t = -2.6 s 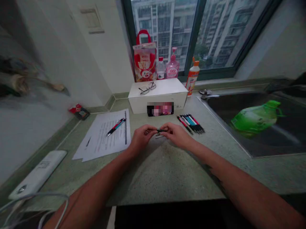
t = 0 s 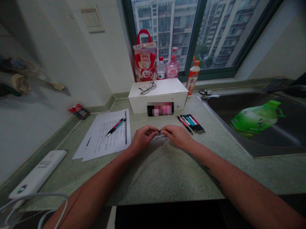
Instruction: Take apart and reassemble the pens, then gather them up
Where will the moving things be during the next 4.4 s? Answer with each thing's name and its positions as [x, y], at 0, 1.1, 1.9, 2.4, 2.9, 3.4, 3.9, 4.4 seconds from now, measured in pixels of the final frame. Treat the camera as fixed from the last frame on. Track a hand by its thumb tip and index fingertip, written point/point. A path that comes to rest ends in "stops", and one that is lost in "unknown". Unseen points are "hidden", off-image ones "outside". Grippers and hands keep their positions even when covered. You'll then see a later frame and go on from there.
black grip section of blue pen: [157, 133] [157, 133] [163, 135] [164, 142] stops
left hand: [157, 133]/[158, 131] [156, 132]/[158, 131] [158, 136]/[158, 135] [156, 135]/[157, 135] [154, 136]/[154, 137] [154, 136]/[154, 137] [157, 134]/[157, 135] [157, 133]/[158, 134]
right hand: [161, 133]/[160, 132] [161, 132]/[160, 131] [163, 130]/[164, 133] [166, 134]/[166, 135] [168, 133]/[169, 135] [168, 133]/[168, 135] [164, 134]/[165, 134] [166, 131]/[165, 131]

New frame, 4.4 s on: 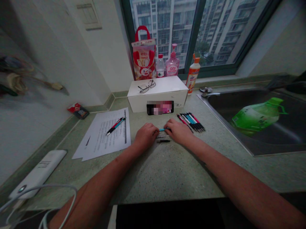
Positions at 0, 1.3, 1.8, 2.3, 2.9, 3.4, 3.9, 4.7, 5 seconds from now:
blue pen: [162, 130] [161, 130] [162, 129] [166, 123] [172, 118] [171, 117] [165, 123] [168, 123] [167, 121]
black grip section of blue pen: [164, 141] [164, 141] [164, 141] [164, 141] [164, 141] [164, 141] [164, 141] [159, 133] [149, 122]
ink refill of blue pen: [162, 136] [162, 136] [162, 136] [163, 136] [162, 130] [156, 118] [156, 123] [159, 121] [159, 121]
left hand: [157, 132]/[158, 133] [154, 129]/[155, 130] [156, 128]/[156, 128] [158, 138]/[158, 137] [154, 130]/[155, 132] [144, 121]/[147, 121] [150, 125]/[153, 125] [157, 134]/[158, 133] [146, 124]/[148, 122]
right hand: [166, 130]/[165, 130] [164, 131]/[163, 130] [163, 131]/[161, 129] [165, 124]/[162, 122] [172, 117]/[170, 115] [172, 118]/[168, 116] [166, 125]/[161, 123] [172, 125]/[162, 121] [174, 124]/[163, 120]

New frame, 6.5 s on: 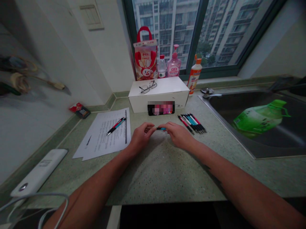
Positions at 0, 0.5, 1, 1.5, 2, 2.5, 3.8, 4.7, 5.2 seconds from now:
blue pen: [163, 129] [162, 129] [163, 130] [162, 129] [163, 130] [163, 129] [166, 124] stops
left hand: [155, 129]/[155, 126] [154, 129]/[153, 127] [155, 129]/[153, 127] [155, 129]/[154, 128] [155, 128]/[154, 128] [155, 128]/[154, 128] [157, 133]/[157, 131] [160, 136]/[159, 133] [161, 137]/[160, 135]
right hand: [169, 131]/[158, 128] [169, 131]/[158, 128] [169, 132]/[158, 128] [168, 131]/[158, 128] [168, 131]/[159, 128] [168, 131]/[158, 128] [168, 120]/[171, 113] [169, 119]/[170, 108] [168, 120]/[169, 108]

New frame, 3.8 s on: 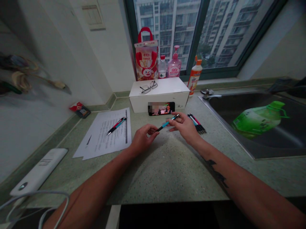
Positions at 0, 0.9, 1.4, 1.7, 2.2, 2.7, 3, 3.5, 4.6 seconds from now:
blue pen: [166, 124] [167, 125] [168, 126] [167, 125] [178, 119] [183, 120] [183, 121] hidden hidden
red pen: [116, 125] [116, 125] [116, 125] [116, 125] [116, 125] [116, 125] [122, 125] [130, 124] [138, 124]
blue pen: [118, 126] [118, 126] [118, 126] [118, 126] [118, 126] [118, 126] [123, 120] hidden [127, 131]
left hand: [158, 133]/[157, 131] [160, 136]/[159, 134] [161, 137]/[160, 135] [159, 135]/[158, 133] [157, 134]/[158, 130] [145, 126]/[145, 121] [123, 123]/[121, 119] [127, 123]/[129, 123] [142, 124]/[144, 122]
right hand: [168, 120]/[171, 113] [169, 120]/[170, 109] [169, 120]/[169, 109] [165, 123]/[164, 112] [179, 122]/[180, 118] [186, 123]/[185, 121] [182, 123]/[183, 121] [180, 123]/[181, 121] [170, 125]/[169, 124]

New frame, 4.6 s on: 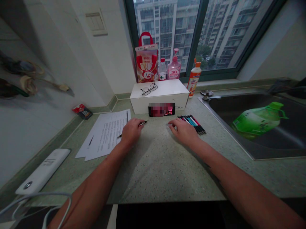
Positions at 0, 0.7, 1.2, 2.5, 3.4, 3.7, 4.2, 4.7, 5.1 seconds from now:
red pen: [139, 125] [158, 127] [160, 130] [160, 134] [162, 133] [163, 130] stops
black grip section of red pen: hidden [151, 127] [155, 129] [154, 132] [154, 133] [156, 131] [150, 134] stops
left hand: [142, 125]/[145, 123] [152, 128]/[151, 125] [153, 128]/[153, 127] [152, 125]/[149, 138] [152, 125]/[149, 139] [153, 126]/[151, 136] [156, 134]/[158, 133] stops
right hand: [170, 126]/[169, 125] [168, 127]/[165, 127] [164, 130]/[162, 134] [160, 133]/[160, 138] [161, 134]/[161, 135] [162, 132]/[161, 132] [164, 131]/[163, 131] [168, 133]/[163, 134] [169, 132]/[163, 132]

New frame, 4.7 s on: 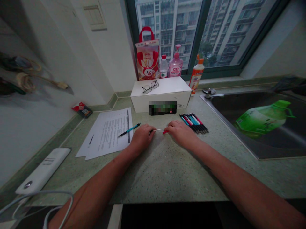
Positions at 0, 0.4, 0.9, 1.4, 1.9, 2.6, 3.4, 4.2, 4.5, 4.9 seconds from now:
red pen: [166, 131] [167, 130] [167, 129] [164, 130] [163, 130] [161, 129] [161, 128] [162, 131] [162, 131] [161, 129]
black grip section of red pen: [151, 132] [152, 133] [152, 133] [150, 131] [150, 131] [150, 130] [150, 132] [153, 134] [156, 131] [160, 127]
ink refill of red pen: [159, 130] [160, 131] [160, 131] [158, 128] [156, 127] [163, 127] [161, 137] stops
left hand: [154, 131]/[156, 131] [155, 132]/[157, 132] [155, 132]/[157, 132] [152, 131]/[154, 130] [151, 128]/[153, 128] [155, 130]/[157, 128] [156, 131]/[157, 131] [161, 134]/[162, 130] [161, 131]/[161, 130] [157, 127]/[156, 126]
right hand: [169, 131]/[164, 132] [171, 131]/[164, 131] [171, 129]/[164, 131] [166, 131]/[163, 129] [166, 130]/[164, 127] [169, 127]/[169, 128] [168, 136]/[166, 137] [160, 138]/[162, 135] [162, 133]/[162, 134] [165, 127]/[166, 132]

